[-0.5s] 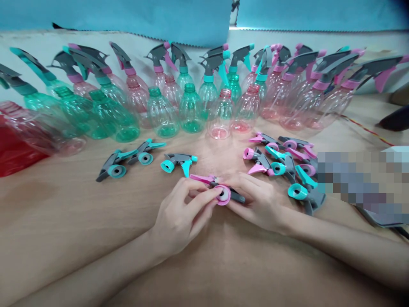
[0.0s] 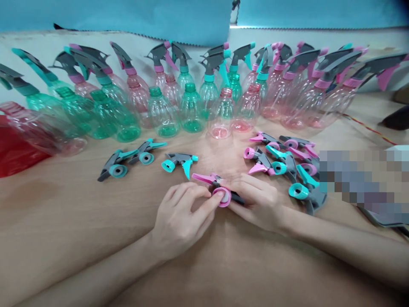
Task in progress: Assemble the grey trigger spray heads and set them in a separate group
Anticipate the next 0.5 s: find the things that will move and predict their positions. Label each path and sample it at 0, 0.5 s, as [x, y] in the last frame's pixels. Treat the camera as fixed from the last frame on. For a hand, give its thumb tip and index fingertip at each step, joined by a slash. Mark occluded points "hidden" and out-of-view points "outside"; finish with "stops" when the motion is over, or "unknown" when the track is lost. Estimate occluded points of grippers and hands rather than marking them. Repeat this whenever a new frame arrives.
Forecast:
left hand: [210, 202]/[222, 195] [216, 209]/[224, 203]

